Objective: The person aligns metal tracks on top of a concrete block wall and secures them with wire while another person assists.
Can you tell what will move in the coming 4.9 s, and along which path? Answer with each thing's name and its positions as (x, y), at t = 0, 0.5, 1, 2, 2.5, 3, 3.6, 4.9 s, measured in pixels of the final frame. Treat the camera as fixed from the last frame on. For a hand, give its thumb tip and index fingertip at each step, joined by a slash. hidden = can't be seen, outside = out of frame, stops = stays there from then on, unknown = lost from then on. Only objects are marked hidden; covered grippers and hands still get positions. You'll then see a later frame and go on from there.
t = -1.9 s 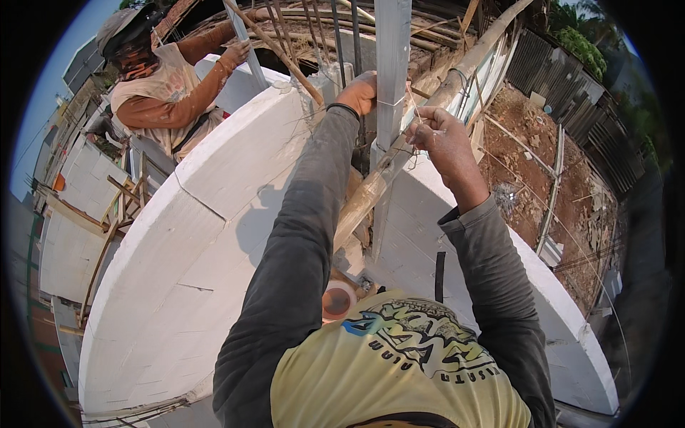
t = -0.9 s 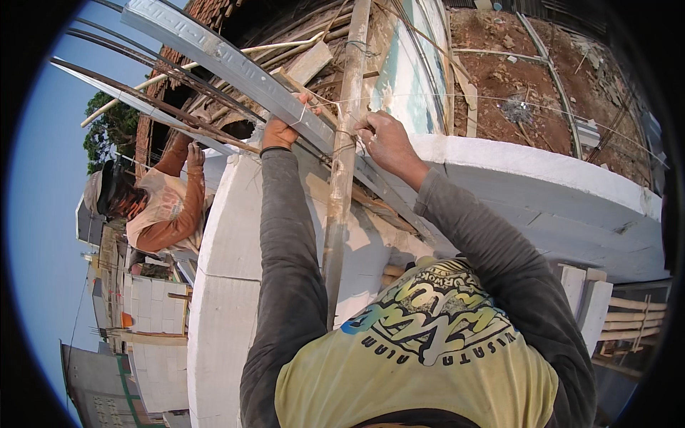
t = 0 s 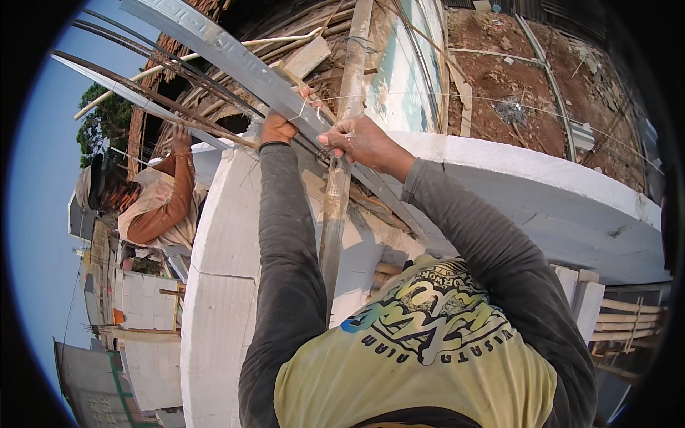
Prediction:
thin white string line: (319, 113) (319, 82) (313, 91) (309, 106) (310, 100) (302, 112) stops
left hand: (300, 92)/(303, 88) (298, 95)/(304, 90) (291, 97)/(296, 92) (264, 101)/(273, 96) (263, 110)/(269, 105) (264, 114)/(270, 110) (275, 103)/(283, 103) (284, 102)/(294, 98)
right hand: (322, 139)/(335, 153) (334, 62)/(341, 62) (315, 56)/(306, 38) (317, 96)/(324, 94) (327, 99)/(333, 101) (298, 118)/(306, 96) (304, 118)/(313, 100) (291, 73)/(286, 81)

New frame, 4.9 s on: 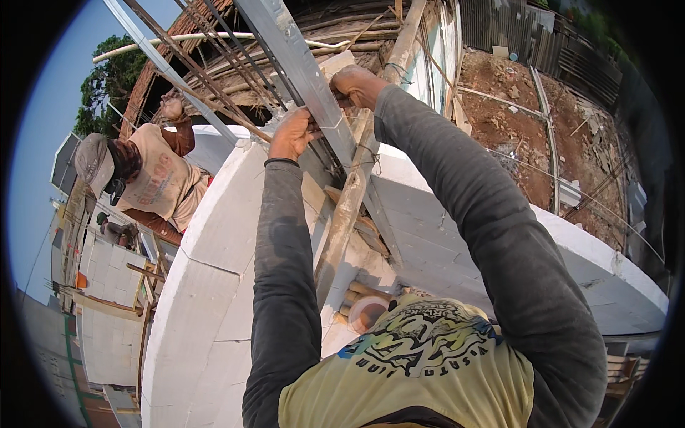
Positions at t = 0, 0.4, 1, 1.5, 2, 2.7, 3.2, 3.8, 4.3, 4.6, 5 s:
thin white string line: (330, 126) (331, 127) (343, 115) (354, 161) (317, 168) (292, 138) (296, 137) (304, 155) (319, 155) (349, 175) (349, 152)
left hand: (314, 107)/(324, 105) (316, 93)/(325, 87) (323, 126)/(341, 131) (337, 141)/(346, 137) (314, 154)/(321, 152) (273, 149)/(272, 157) (277, 143)/(273, 150) (288, 172)/(288, 183) (319, 173)/(321, 179) (335, 162)/(339, 170) (347, 165)/(352, 176)
right hand: (329, 80)/(323, 87) (326, 75)/(320, 83) (370, 73)/(364, 71) (383, 160)/(371, 150) (423, 112)/(421, 99) (368, 106)/(367, 107) (359, 113)/(361, 111) (380, 121)/(385, 123) (402, 127)/(404, 127) (404, 124)/(407, 125) (397, 124)/(398, 122)

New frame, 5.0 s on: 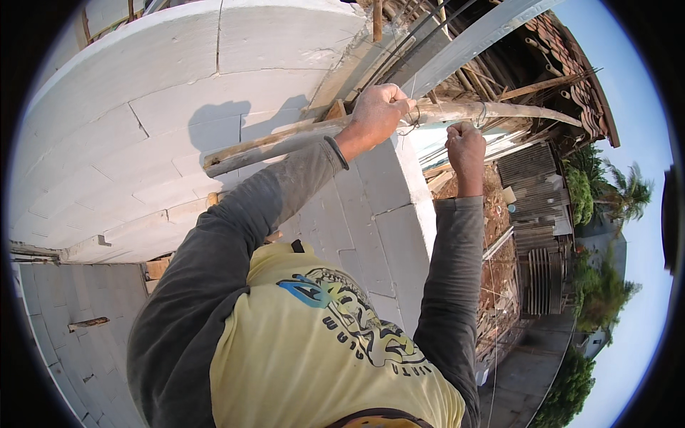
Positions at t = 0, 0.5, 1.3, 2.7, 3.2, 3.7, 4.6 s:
thin white string line: (413, 102) (442, 111) (474, 159) (440, 97) (422, 86) (420, 92) (422, 83)
left hand: (413, 104)/(403, 112) (447, 117)/(441, 123) (460, 114)/(462, 122) (469, 116)/(473, 119) (427, 57)/(426, 62) (434, 75)/(435, 80) (431, 59)/(431, 63)
right hand: (451, 130)/(451, 131) (464, 129)/(464, 129) (480, 181)/(490, 171) (453, 105)/(458, 107) (440, 88)/(442, 87) (449, 82)/(452, 78) (475, 32)/(475, 38)

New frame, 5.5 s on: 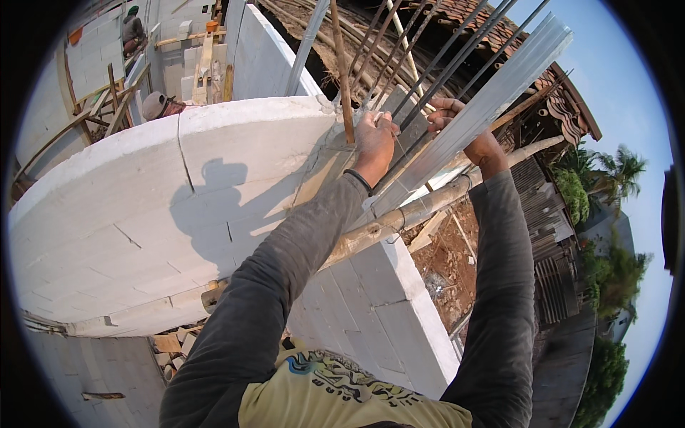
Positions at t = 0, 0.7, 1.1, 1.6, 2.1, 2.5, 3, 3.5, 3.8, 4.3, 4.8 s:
thin white string line: (402, 153) (403, 152) (404, 152) (400, 146) (400, 148) (402, 145) (403, 146) (403, 151) (403, 153) (404, 149) (420, 198)
left hand: (390, 113)/(391, 117) (388, 115)/(389, 119) (391, 116)/(391, 125) (392, 119)/(390, 127) (391, 119)/(390, 127) (394, 119)/(393, 126) (393, 119)/(393, 124) (393, 118)/(392, 125) (391, 119)/(392, 126) (395, 117)/(393, 120) (438, 120)/(442, 109)
right hand: (443, 115)/(437, 105) (475, 95)/(469, 94) (425, 86)/(412, 83) (404, 86)/(391, 82) (404, 86)/(400, 86) (410, 89)/(398, 85) (409, 86)/(397, 85) (431, 103)/(431, 102) (439, 113)/(437, 110) (441, 119)/(438, 112) (444, 120)/(443, 117)

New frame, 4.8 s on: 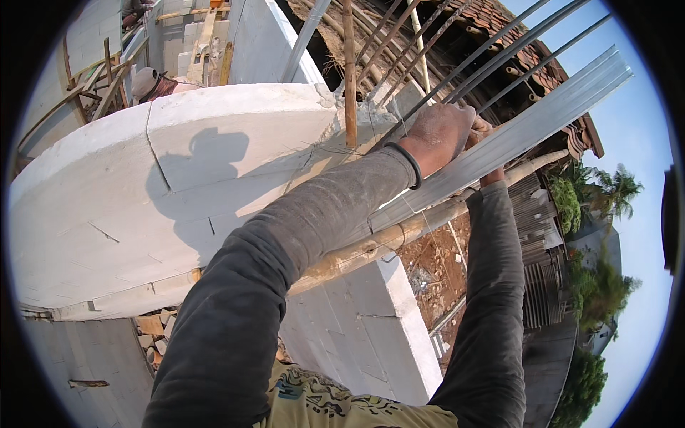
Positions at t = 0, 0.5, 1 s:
thin white string line: (423, 212) (430, 221) (441, 223)
left hand: (456, 129)/(461, 115) (458, 122)/(449, 122) (453, 121)/(445, 115)

